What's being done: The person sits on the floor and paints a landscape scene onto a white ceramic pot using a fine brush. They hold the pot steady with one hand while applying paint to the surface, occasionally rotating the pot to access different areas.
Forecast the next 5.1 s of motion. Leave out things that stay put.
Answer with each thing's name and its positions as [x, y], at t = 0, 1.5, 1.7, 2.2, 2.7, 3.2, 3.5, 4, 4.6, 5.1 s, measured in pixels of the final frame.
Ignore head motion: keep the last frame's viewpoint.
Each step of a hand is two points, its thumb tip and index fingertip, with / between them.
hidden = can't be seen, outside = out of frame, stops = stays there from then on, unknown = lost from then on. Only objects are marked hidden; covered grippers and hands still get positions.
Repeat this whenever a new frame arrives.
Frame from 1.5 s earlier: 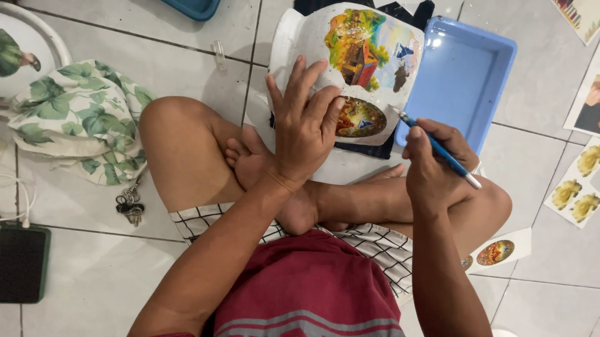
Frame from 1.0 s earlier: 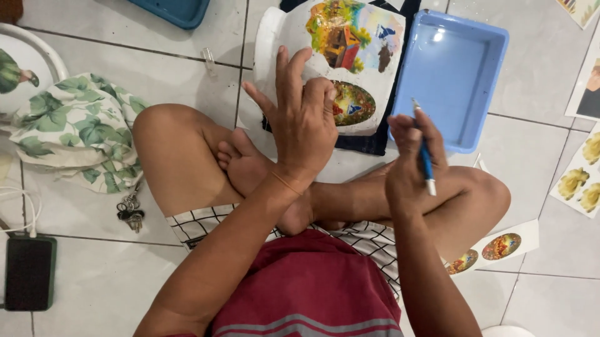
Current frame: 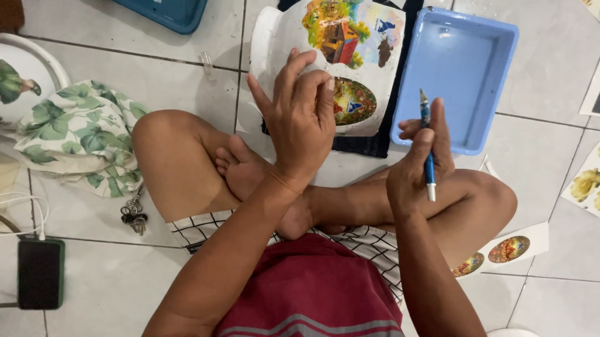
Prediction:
blue-handled craft knife: [427, 148] [379, 136] [380, 138] [381, 138] [372, 132] [372, 133] [367, 135] [379, 138] [406, 140] [410, 141]
right hand: [427, 131]/[437, 104] [364, 115]/[373, 113] [367, 115]/[373, 115] [368, 113]/[371, 115] [356, 110]/[361, 109] [355, 109]/[358, 109] [349, 112]/[351, 112] [365, 114]/[367, 113] [391, 117]/[398, 116] [395, 116]/[401, 116]

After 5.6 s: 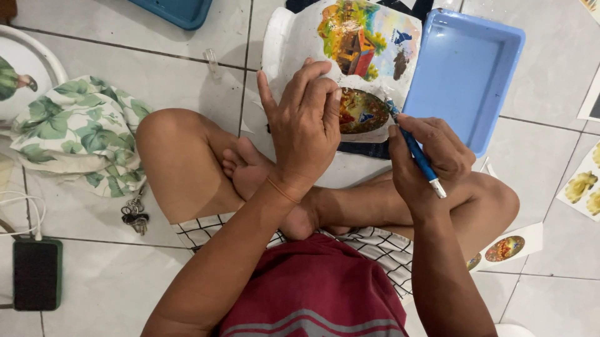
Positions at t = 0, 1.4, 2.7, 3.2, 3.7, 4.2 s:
white ceramic pot with landscape pictures: [343, 68] [342, 68] [345, 72] [345, 72] [339, 64] [336, 80]
blue-handled craft knife: [414, 148] [430, 137] [444, 166] [451, 159] [428, 131] [441, 17]
left hand: [335, 89]/[337, 96] [336, 88]/[336, 94] outside outside [276, 22]/[280, 3] [267, 123]/[251, 112]
right hand: [395, 121]/[398, 120] [406, 116]/[404, 114] [440, 152]/[441, 141] [444, 148]/[447, 132] [434, 108]/[422, 96] [435, 8]/[408, 7]

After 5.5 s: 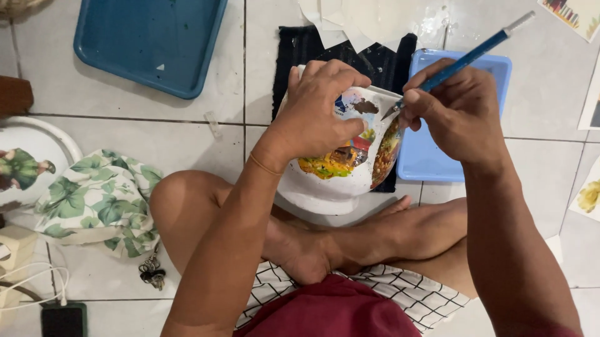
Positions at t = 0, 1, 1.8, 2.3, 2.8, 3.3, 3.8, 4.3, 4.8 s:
blue-handled craft knife: [457, 66] [428, 65] [418, 61] [415, 59] [410, 52] [404, 53] [416, 54] [458, 126] [435, 149]
left hand: [361, 123]/[369, 89] [357, 123]/[365, 92] [356, 125]/[367, 91] [356, 125]/[368, 95] [360, 127]/[370, 94] [363, 128]/[372, 96] [367, 128]/[374, 85] [372, 131]/[373, 65] [374, 130]/[380, 92]
right hand: [405, 91]/[406, 101] [386, 95]/[389, 101] [382, 87]/[389, 96] [383, 80]/[390, 88] [383, 78]/[390, 84] [379, 80]/[386, 81] [397, 74]/[399, 76] [408, 100]/[415, 106] [399, 117]/[407, 117]

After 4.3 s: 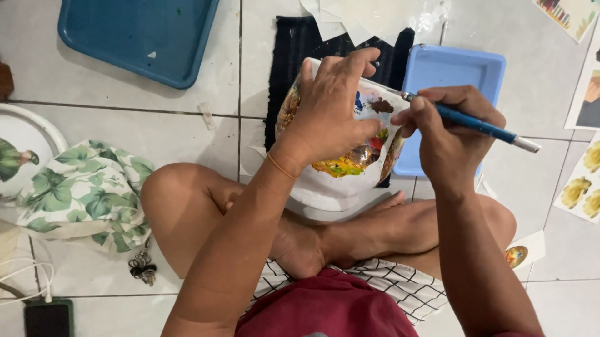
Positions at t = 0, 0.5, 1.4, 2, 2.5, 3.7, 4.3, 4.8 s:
blue-handled craft knife: [464, 120] [440, 143] [439, 131] [435, 132] [433, 137] [419, 157] [422, 160] [442, 152]
left hand: [375, 124]/[378, 58] [378, 123]/[385, 85] [378, 122]/[381, 90] stops
right hand: [415, 93]/[421, 99] [404, 110]/[411, 111] [404, 102]/[408, 107] [402, 103]/[406, 106] [404, 107]/[408, 116] [400, 122]/[408, 136] [399, 126]/[411, 139] [408, 120]/[416, 131]

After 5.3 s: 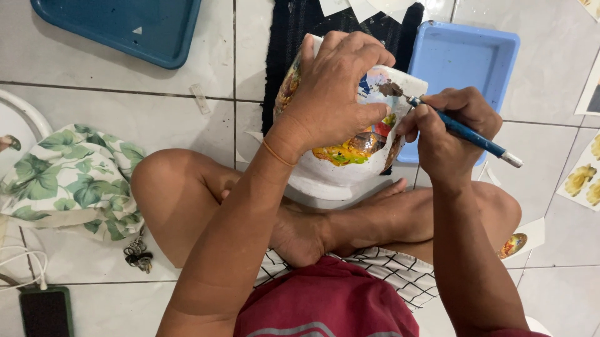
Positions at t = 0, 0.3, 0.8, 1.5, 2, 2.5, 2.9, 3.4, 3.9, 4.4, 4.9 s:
blue-handled craft knife: [461, 129] [461, 130] [461, 132] [458, 137] [445, 149] [432, 164] [442, 154] [450, 145] [462, 130] [474, 115] [460, 132]
right hand: [421, 103]/[428, 110] [423, 100]/[430, 110] [425, 104]/[431, 113] [426, 108]/[432, 118] [422, 117]/[425, 127] [416, 127]/[417, 141] [421, 128]/[423, 130] [427, 121]/[426, 123] [431, 114]/[430, 116] [437, 101]/[435, 105] [431, 116]/[428, 118]

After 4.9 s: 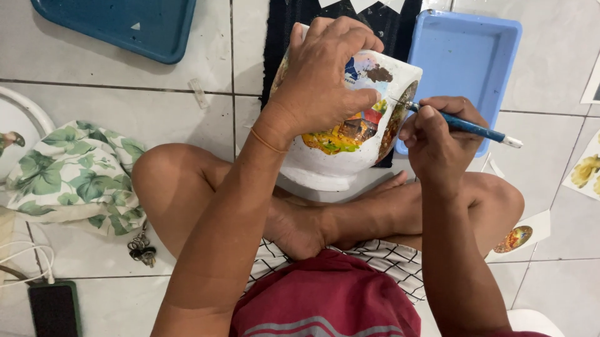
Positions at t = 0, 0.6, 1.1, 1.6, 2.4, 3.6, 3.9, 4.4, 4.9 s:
blue-handled craft knife: [456, 122] [447, 135] [440, 141] [431, 148] [428, 148] [453, 142] [444, 138] [453, 130] [446, 129]
right hand: [426, 106]/[424, 109] [423, 114]/[419, 114] [417, 115]/[413, 116] [410, 117]/[409, 123] [408, 117]/[407, 124] [430, 118]/[427, 121] [420, 116]/[417, 120] [430, 105]/[426, 109] [421, 104]/[417, 110]

